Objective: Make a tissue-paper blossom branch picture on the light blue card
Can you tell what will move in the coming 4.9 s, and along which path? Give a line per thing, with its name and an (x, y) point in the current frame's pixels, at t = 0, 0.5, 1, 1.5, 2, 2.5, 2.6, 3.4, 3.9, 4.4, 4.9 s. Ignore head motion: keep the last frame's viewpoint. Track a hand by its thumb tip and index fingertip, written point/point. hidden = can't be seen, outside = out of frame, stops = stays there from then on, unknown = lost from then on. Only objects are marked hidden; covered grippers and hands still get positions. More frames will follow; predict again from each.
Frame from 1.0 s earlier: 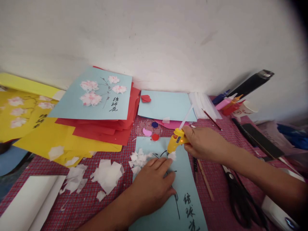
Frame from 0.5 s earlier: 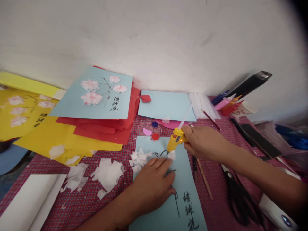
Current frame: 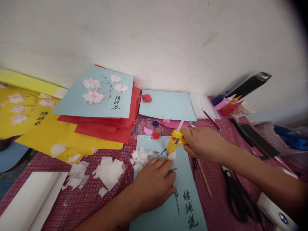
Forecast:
yellow hot glue gun: (176, 139) (176, 144) (175, 145) (176, 149) (180, 159) (240, 160) (242, 160) (219, 170) (230, 184) stops
small white tissue-paper petal: hidden hidden hidden hidden hidden hidden hidden hidden (147, 176) (162, 163) (161, 159)
thin pale shaping stick: hidden hidden hidden hidden hidden (153, 164) (149, 159) (136, 140) (139, 143) (151, 160) (153, 160)
left hand: (177, 192)/(174, 178) (177, 192)/(172, 182) (177, 193)/(172, 182) (176, 193)/(171, 182) (175, 189)/(169, 181) (162, 163)/(161, 164) (159, 158)/(159, 159) (143, 140)/(145, 135) (146, 144)/(149, 139) (158, 163)/(158, 160) (161, 165)/(163, 162)
right hand: (187, 142)/(185, 136) (188, 143)/(184, 139) (188, 144)/(185, 141) (190, 147)/(187, 143) (193, 153)/(191, 151) (228, 159)/(225, 158) (229, 163)/(226, 158) (204, 165)/(202, 163) (155, 176)/(150, 176) (166, 164)/(167, 164) (164, 159)/(163, 160)

